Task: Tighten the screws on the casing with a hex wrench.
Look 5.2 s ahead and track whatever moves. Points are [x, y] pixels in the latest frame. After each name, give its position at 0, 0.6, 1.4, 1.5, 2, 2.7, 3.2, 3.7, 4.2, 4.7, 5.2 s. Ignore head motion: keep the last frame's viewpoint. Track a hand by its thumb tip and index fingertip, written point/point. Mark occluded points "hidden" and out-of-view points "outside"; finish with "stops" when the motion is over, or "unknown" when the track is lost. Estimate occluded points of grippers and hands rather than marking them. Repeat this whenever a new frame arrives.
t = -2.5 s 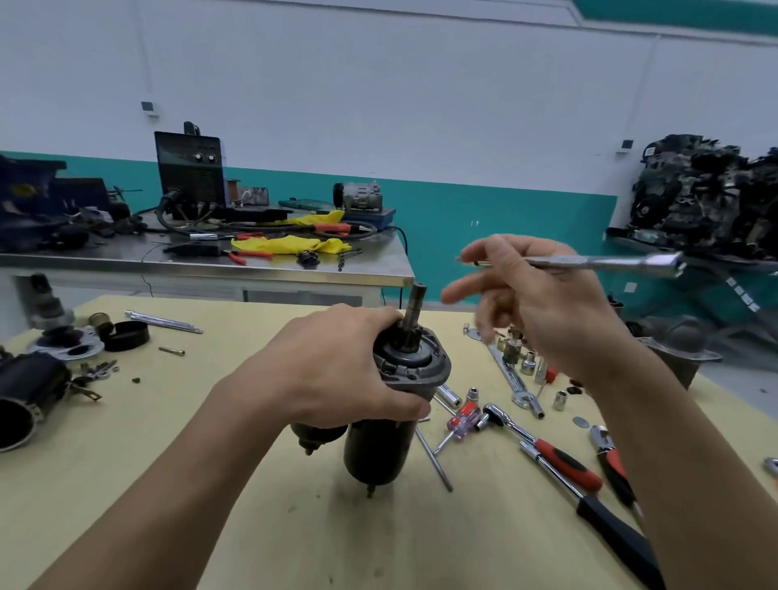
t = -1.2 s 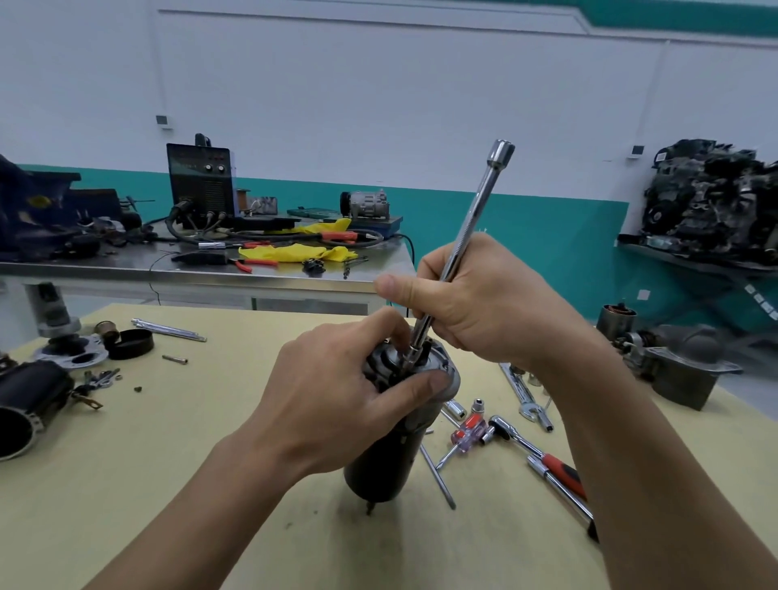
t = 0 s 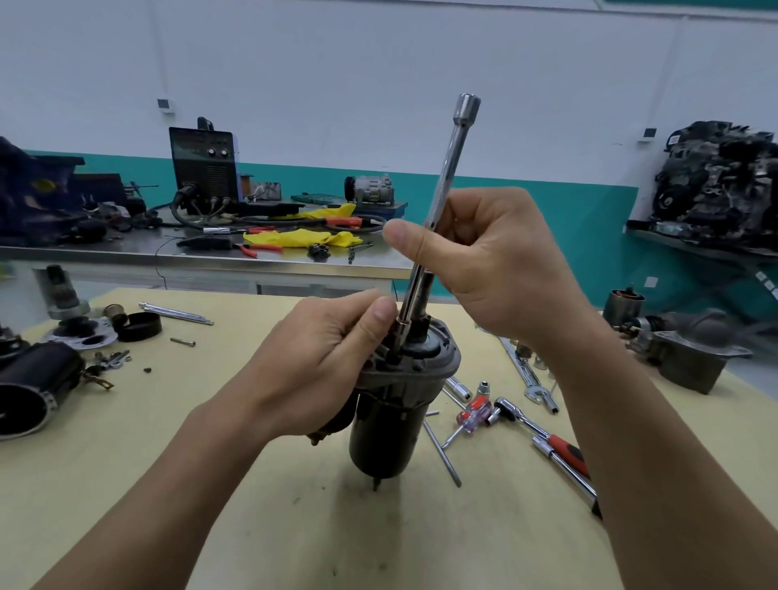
long chrome socket extension bar: [434, 221] [457, 215] [470, 430] [466, 418] stops
silver L-shaped hex wrench: [441, 449] [441, 449] [441, 449] [443, 453] [479, 330] [455, 268] [449, 273] [461, 275] [462, 277] [468, 277] [450, 277]
left hand: [394, 299]/[393, 348] [409, 393]/[400, 338] [371, 395]/[379, 336] [373, 396]/[381, 335] stops
right hand: [386, 223]/[434, 264] [441, 174]/[456, 239] [430, 395]/[452, 379] [414, 430]/[431, 402] [453, 318]/[476, 327] [443, 270]/[432, 286] [429, 283]/[420, 284] [419, 293]/[423, 279] [411, 276]/[424, 285] [421, 263]/[430, 294] [425, 265]/[412, 275]

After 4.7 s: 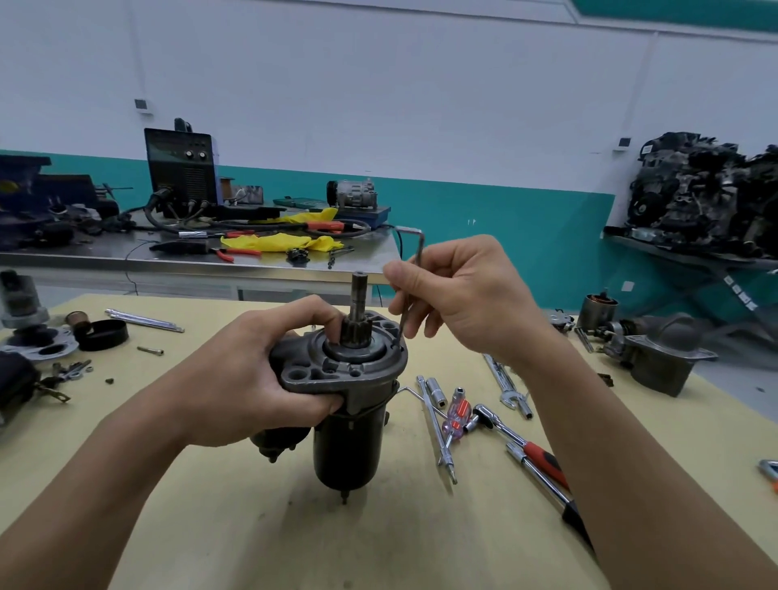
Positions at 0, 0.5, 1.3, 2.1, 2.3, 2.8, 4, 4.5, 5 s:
starter motor with grey casing and black body: [348, 404] [346, 404] [348, 404] [346, 406] [348, 406] [347, 407] [343, 405] [358, 495] [312, 486]
silver L-shaped hex wrench: [411, 287] [394, 286] [400, 286] [417, 289] [419, 288] [427, 289] [463, 318] [475, 427] [471, 430]
left hand: [338, 403]/[356, 340] [338, 404]/[350, 342] [343, 423]/[348, 343] [329, 419]/[320, 296] [335, 418]/[324, 325] [331, 411]/[320, 310] [359, 440]/[313, 393] outside/[354, 443] [305, 585]/[303, 474]
right hand: [388, 270]/[398, 301] [392, 271]/[378, 282] [377, 284]/[401, 284] [399, 283]/[402, 299] [402, 285]/[403, 299] [415, 296]/[411, 303] [447, 316]/[431, 324] [459, 421]/[447, 433] [456, 429]/[449, 444]

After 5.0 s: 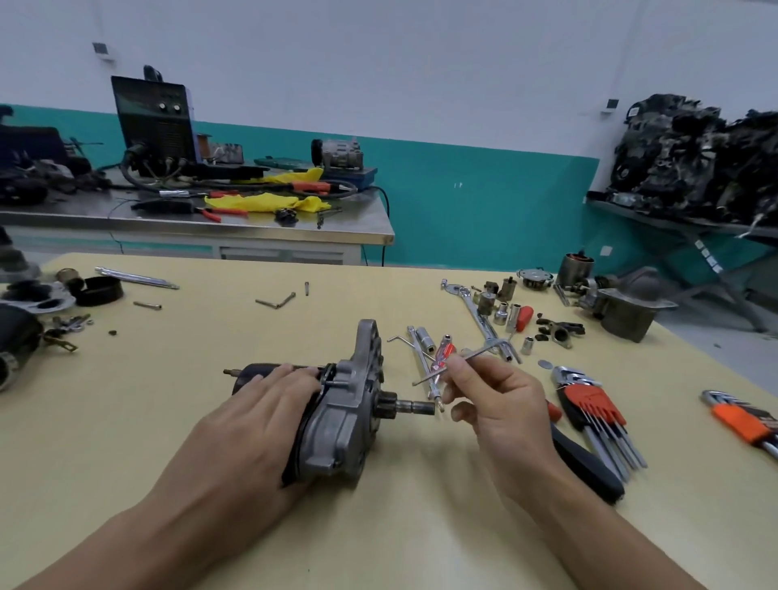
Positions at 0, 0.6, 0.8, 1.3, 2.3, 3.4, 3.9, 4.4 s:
starter motor with grey casing and black body: [319, 414] [313, 419] [310, 420] [309, 432] [312, 425] stops
silver L-shaped hex wrench: [459, 361] [426, 374] [427, 375] [425, 388] stops
left hand: [318, 489]/[311, 402] [334, 384]/[335, 322] [375, 341]/[405, 327] [394, 403]/[401, 392] [391, 381]/[386, 408] [396, 382]/[392, 407] [396, 380]/[397, 398] [406, 396]/[406, 402]
right hand: [447, 360]/[440, 373] [411, 379]/[399, 373] [407, 385]/[394, 377] [411, 400]/[395, 388] [419, 405]/[414, 368] [461, 350]/[454, 410] [461, 372]/[455, 421] [450, 365]/[438, 401]

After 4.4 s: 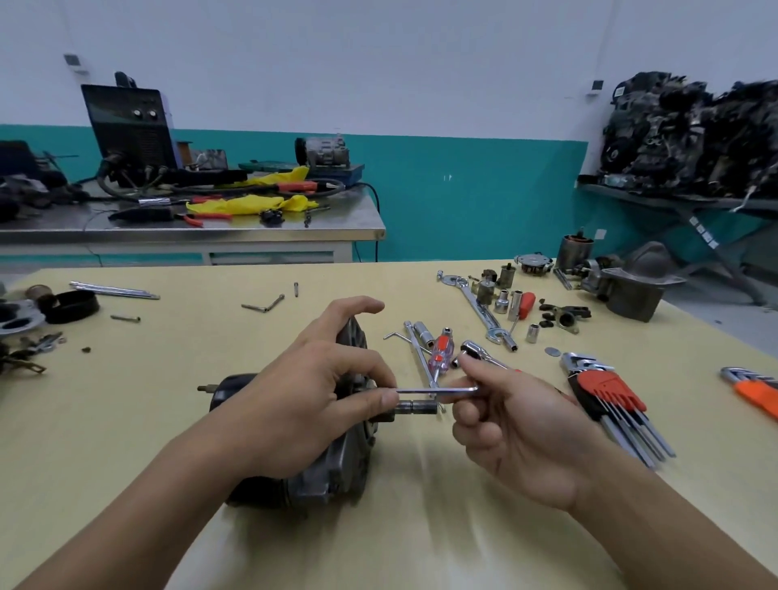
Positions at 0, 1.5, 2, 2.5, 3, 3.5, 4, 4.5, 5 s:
left hand: [405, 398]/[406, 403] [398, 384]/[389, 418] [398, 393]/[407, 406] [399, 390]/[397, 414] [395, 388]/[400, 405] [393, 386]/[397, 405] [392, 388]/[400, 401] stops
right hand: [452, 359]/[442, 400] [440, 424]/[440, 387] [457, 380]/[453, 368] [460, 379]/[455, 392] [452, 361]/[457, 382] [462, 398]/[465, 402] [458, 399]/[472, 402] [458, 396]/[464, 410] [452, 389]/[471, 393]

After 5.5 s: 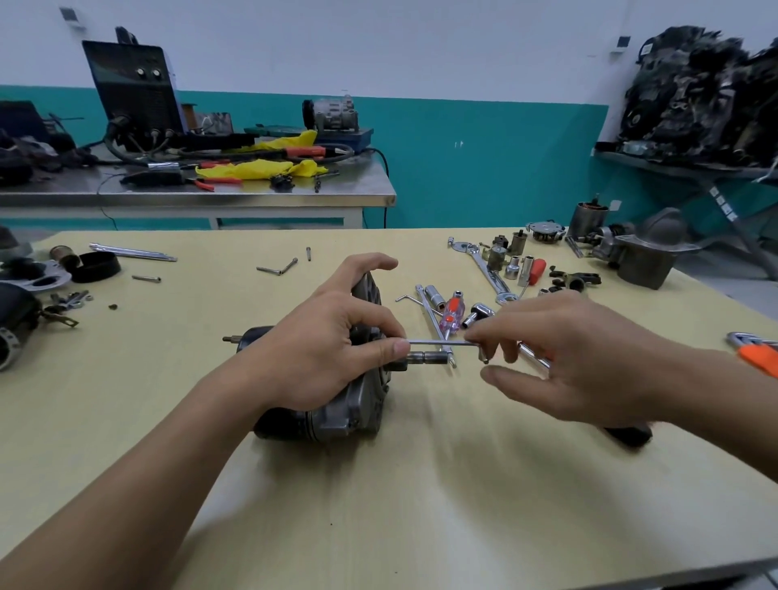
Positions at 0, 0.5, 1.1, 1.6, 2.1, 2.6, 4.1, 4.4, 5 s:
silver L-shaped hex wrench: [438, 343] [437, 345] [436, 344] [439, 332] [436, 339] [439, 343] [437, 341] [443, 322] [434, 347]
left hand: [413, 346]/[412, 357] [408, 342]/[412, 354] [413, 348]/[409, 358] [409, 340]/[408, 357] [410, 338]/[405, 359] [413, 339]/[405, 362] [408, 350]/[411, 286] [385, 315]/[358, 306] [376, 290]/[337, 309]
right hand: [485, 365]/[472, 352] [462, 349]/[474, 347] [459, 332]/[488, 382] [460, 303]/[472, 344] [461, 320]/[491, 370] [459, 299]/[461, 350] [464, 334]/[465, 374] [489, 325]/[486, 363] [471, 345]/[459, 364]

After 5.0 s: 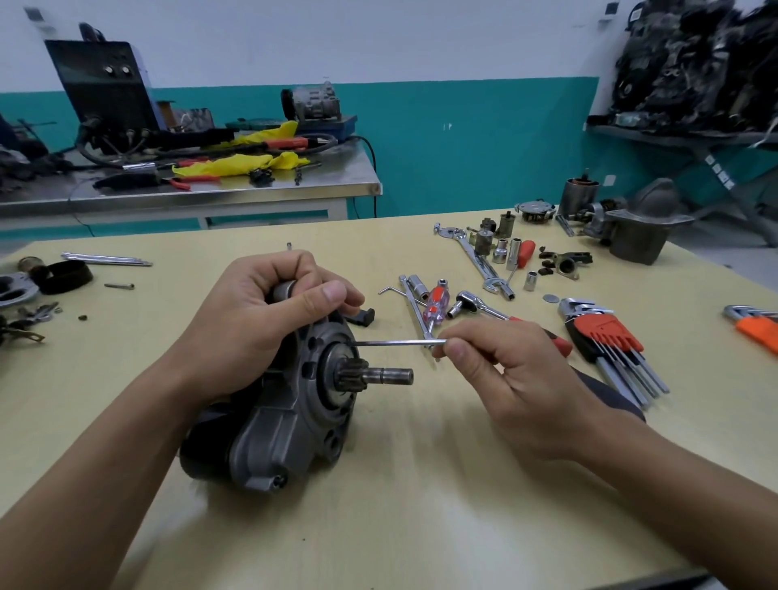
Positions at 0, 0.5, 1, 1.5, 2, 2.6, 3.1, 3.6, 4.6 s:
starter motor with grey casing and black body: [280, 401] [276, 401] [277, 400] [275, 400] [275, 402] [280, 408] [271, 394] [261, 393] [261, 390]
silver L-shaped hex wrench: [410, 343] [408, 336] [407, 343] [405, 343] [403, 335] [401, 335] [418, 341] [410, 343] [391, 344]
left hand: [338, 286]/[297, 310] [348, 287]/[297, 311] [346, 290]/[297, 309] [344, 291]/[299, 311] [346, 295]/[297, 309] [404, 339]/[398, 309] [395, 326]/[371, 342] [418, 343]/[378, 334] [344, 279]/[305, 316]
right hand: [447, 339]/[438, 358] [455, 333]/[441, 351] [448, 335]/[447, 339] [436, 341]/[440, 347] [434, 321]/[454, 369] [428, 331]/[408, 354] [436, 363]/[442, 362] [427, 332]/[442, 370] [424, 318]/[429, 365]

